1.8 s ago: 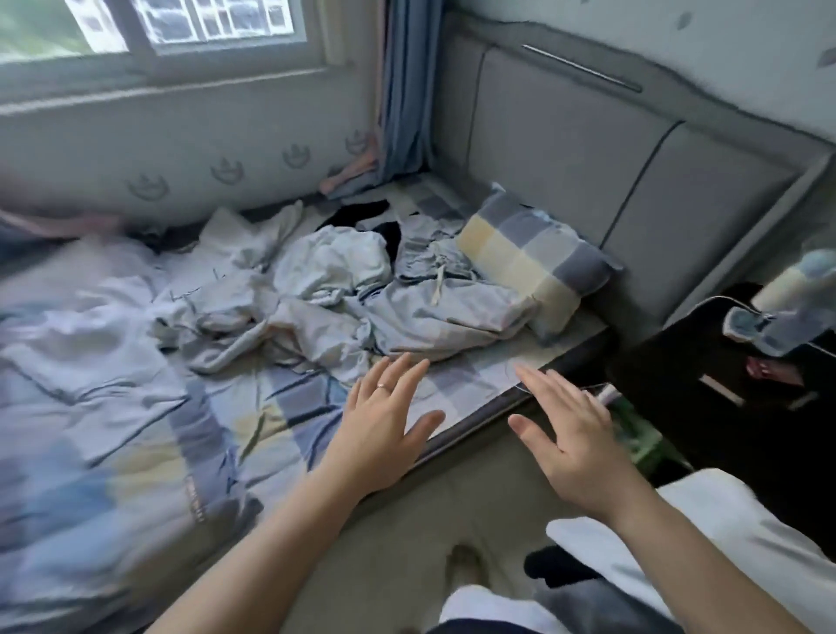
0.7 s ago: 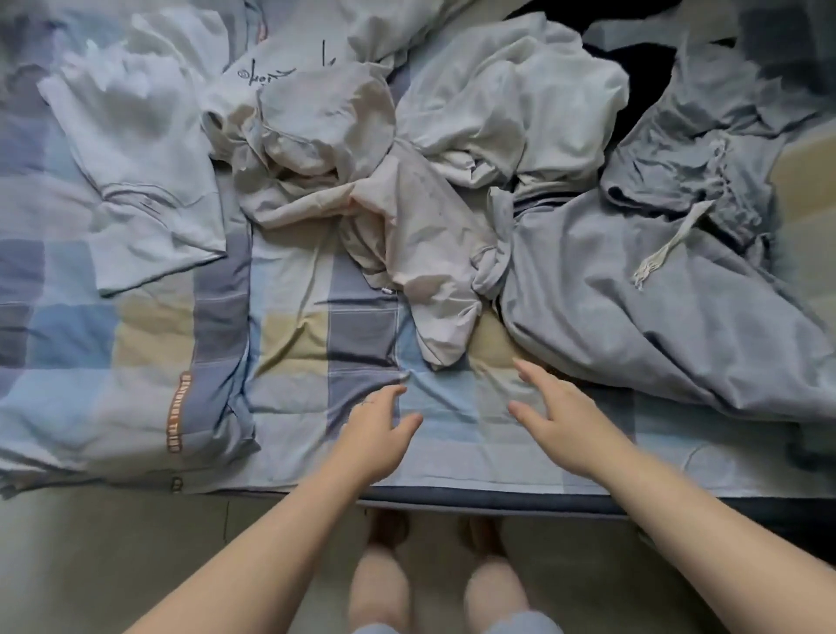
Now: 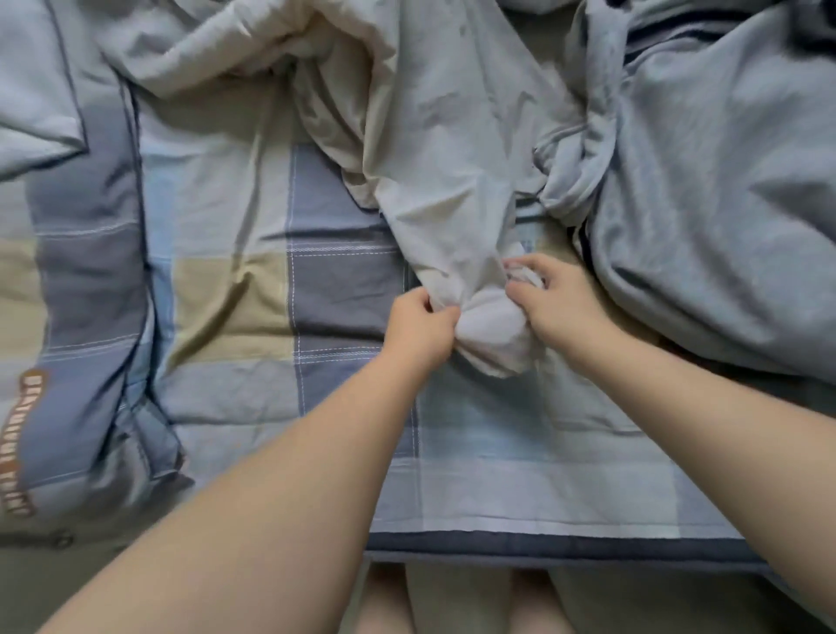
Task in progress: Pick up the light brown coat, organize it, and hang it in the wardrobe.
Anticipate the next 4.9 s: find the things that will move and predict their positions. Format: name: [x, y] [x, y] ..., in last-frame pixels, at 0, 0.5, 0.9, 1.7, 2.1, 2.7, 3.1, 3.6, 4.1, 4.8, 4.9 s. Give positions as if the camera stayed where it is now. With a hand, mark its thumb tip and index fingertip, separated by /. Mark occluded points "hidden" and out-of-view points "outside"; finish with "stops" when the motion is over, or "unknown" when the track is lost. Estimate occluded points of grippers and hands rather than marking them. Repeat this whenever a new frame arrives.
left hand: [451, 319]/[454, 311] outside/[344, 506] unknown

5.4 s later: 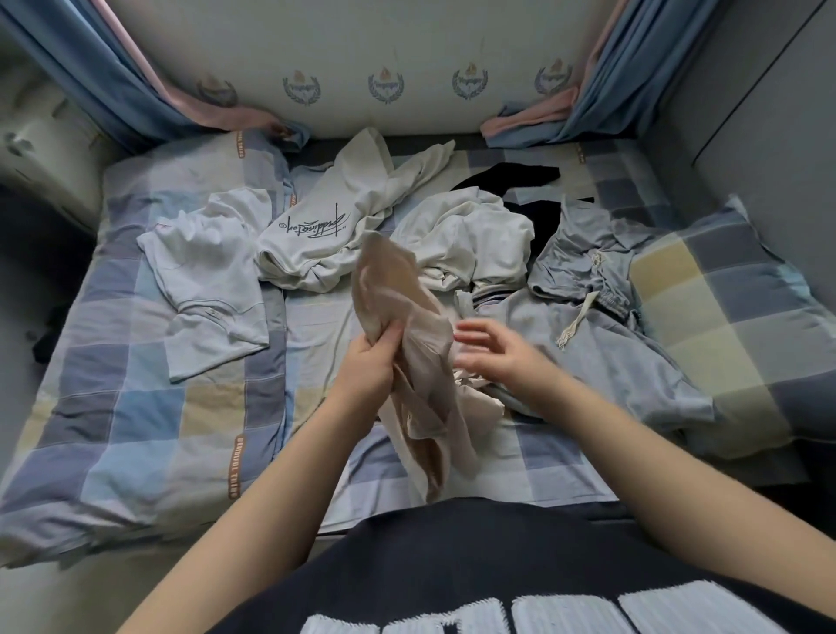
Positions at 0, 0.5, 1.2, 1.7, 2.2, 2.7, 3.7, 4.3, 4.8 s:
light brown hooded coat: [418, 366] [412, 389] [473, 376] [419, 368] [451, 388] [404, 382] [437, 388] [438, 379] [504, 388]
left hand: [401, 320]/[416, 327] [328, 288]/[344, 295] [432, 332]/[450, 333] [357, 291]/[364, 296] [433, 351]/[439, 358] [383, 272]/[399, 271] [396, 286]/[392, 295] [410, 318]/[405, 296] [423, 353]/[429, 344]
right hand: [455, 361]/[454, 331] [487, 364]/[499, 384] [481, 272]/[466, 261] [496, 358]/[488, 363] [474, 262]/[475, 274] [425, 394]/[422, 387] [474, 333]/[489, 304] [507, 277]/[492, 281] [609, 321]/[589, 318]

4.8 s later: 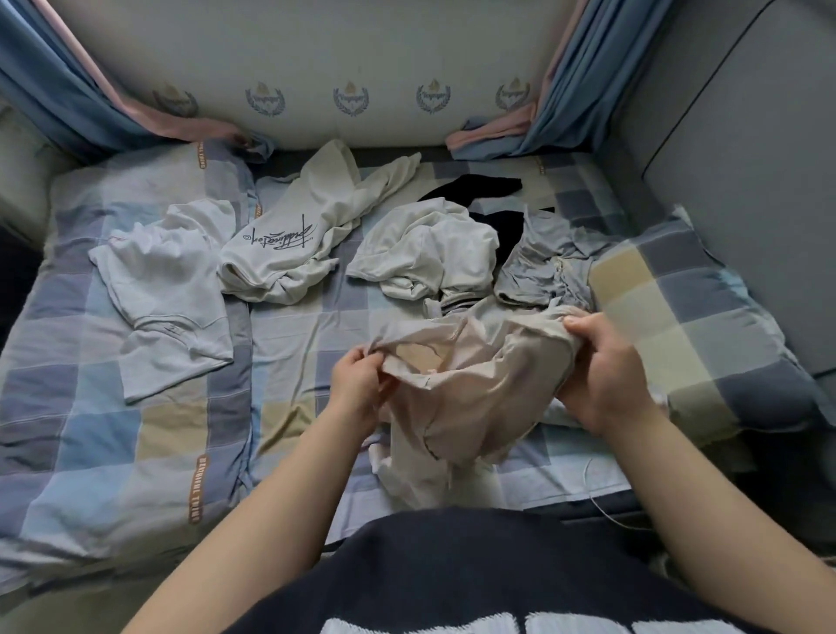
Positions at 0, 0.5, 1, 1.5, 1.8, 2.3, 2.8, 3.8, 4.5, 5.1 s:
light brown hooded coat: [464, 392] [427, 389] [427, 384] [471, 346] [480, 310] [452, 310] [464, 426] hidden hidden hidden
left hand: [386, 362]/[391, 352] [407, 313]/[406, 319] [379, 304]/[384, 310] [374, 228]/[377, 228] [478, 142]/[493, 137] [407, 283]/[385, 328] [462, 352]/[474, 342] unknown
right hand: [557, 324]/[538, 322] [461, 387]/[492, 332] [494, 369]/[495, 365] [527, 279]/[542, 288] [522, 252]/[522, 242] [535, 180]/[553, 169] [602, 495]/[606, 479] unknown

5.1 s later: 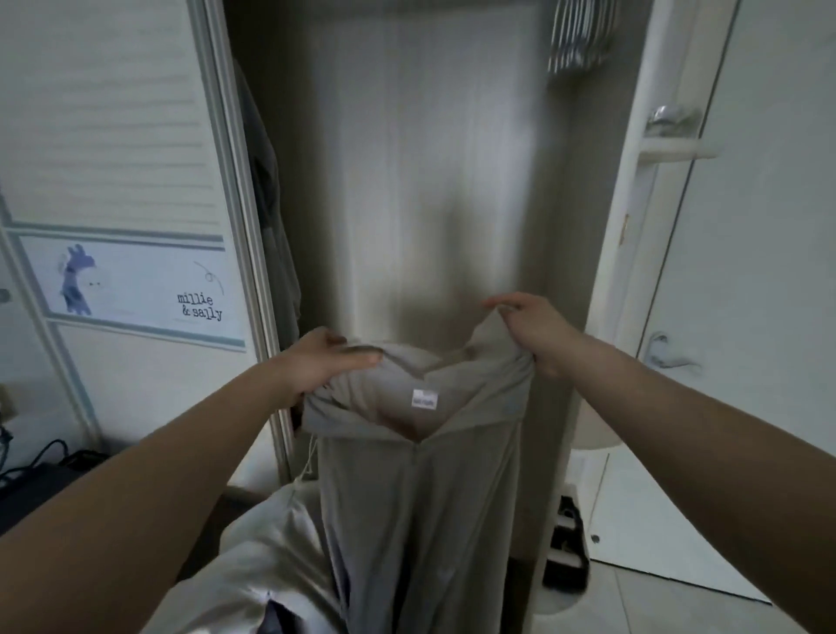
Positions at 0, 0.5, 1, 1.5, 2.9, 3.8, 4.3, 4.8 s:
light brown hooded coat: [418, 477] [422, 293] [426, 182] [429, 169] [425, 378] outside outside outside
white wire hanger: hidden hidden hidden hidden [577, 291] outside outside outside
left hand: [380, 360]/[355, 352] [351, 159]/[351, 202] [404, 24]/[404, 48] [422, 36]/[421, 53] [439, 205]/[432, 228] [820, 421]/[736, 424] outside outside
right hand: [504, 314]/[482, 311] [501, 142]/[482, 151] [511, 8]/outside outside [610, 208]/[614, 223] [815, 559]/[783, 594] outside outside

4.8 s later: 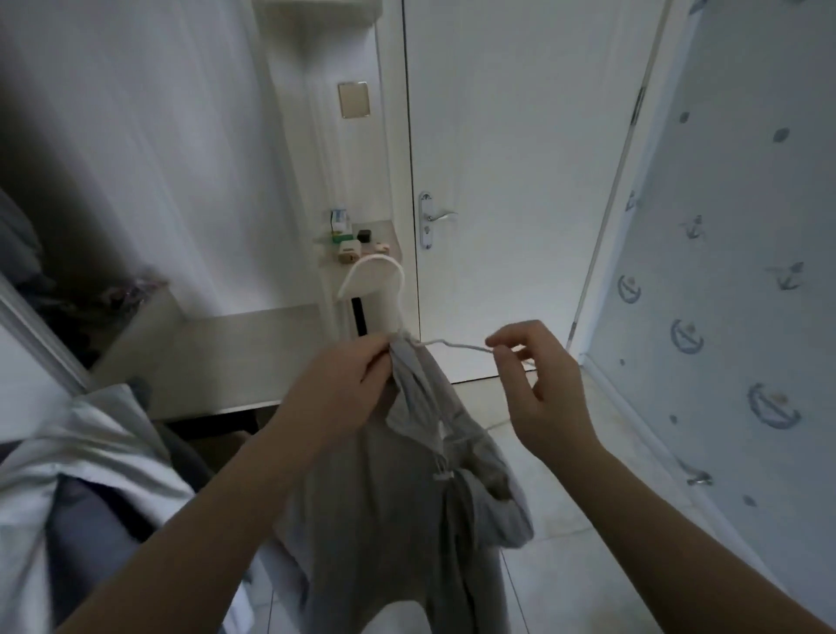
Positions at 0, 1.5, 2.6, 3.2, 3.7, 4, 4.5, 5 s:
light brown hooded coat: [405, 490] [417, 538] [436, 543] [399, 524] [407, 512] [422, 472] [404, 513] [387, 532]
white wire hanger: [411, 366] [400, 449] [420, 448] [375, 412] [407, 430] [381, 379] [385, 413] [400, 452]
left hand: [389, 347]/[397, 354] [395, 448]/[409, 459] [387, 426]/[391, 427] [324, 397]/[320, 413] [379, 416]/[383, 408] [330, 382]/[333, 406] [346, 411]/[346, 424] [389, 444]/[394, 437]
right hand: [499, 346]/[488, 345] [428, 451]/[414, 455] [436, 426]/[434, 432] [509, 434]/[514, 428] [445, 364]/[432, 359] [503, 394]/[535, 382] [537, 410]/[528, 405] [472, 365]/[467, 355]

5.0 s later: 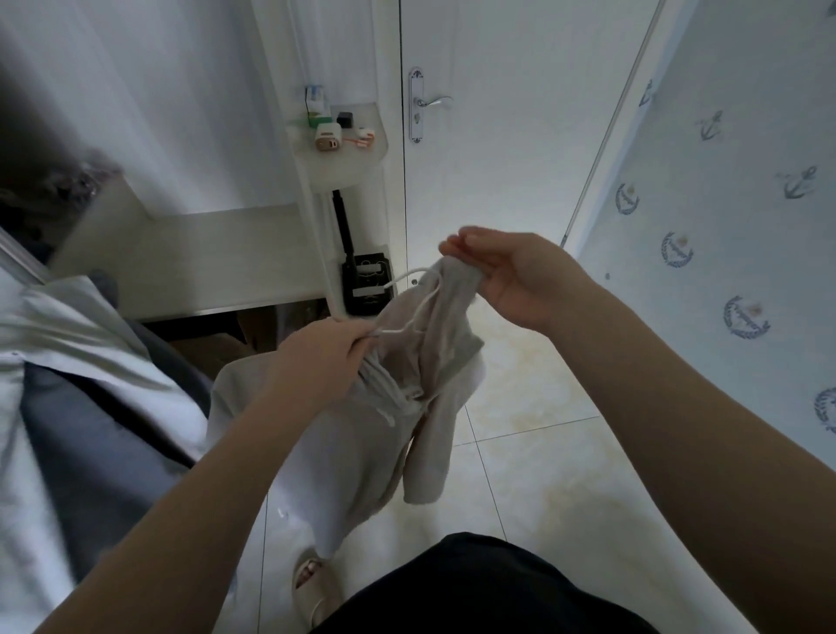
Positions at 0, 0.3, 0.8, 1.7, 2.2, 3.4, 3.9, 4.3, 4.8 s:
light brown hooded coat: [372, 412] [397, 400] [415, 385] [400, 413] [364, 413] [374, 392] [382, 383] [361, 382] [343, 373]
white wire hanger: [385, 340] [390, 315] [405, 310] [395, 306] [371, 292] [358, 264] [367, 253] [343, 243] [332, 241]
left hand: [374, 331]/[379, 325] [351, 294]/[355, 298] [250, 259]/[278, 242] [346, 300]/[356, 296] [310, 283]/[326, 282] [285, 203]/[299, 215] [310, 236]/[327, 231] [308, 215]/[323, 220] [295, 215]/[313, 221]
right hand: [466, 247]/[461, 234] [431, 290]/[410, 263] [414, 284]/[424, 306] [442, 277]/[415, 270] [405, 258]/[410, 262] [462, 281]/[461, 302] [471, 260]/[467, 281] [479, 239]/[473, 256] [463, 258]/[445, 272]

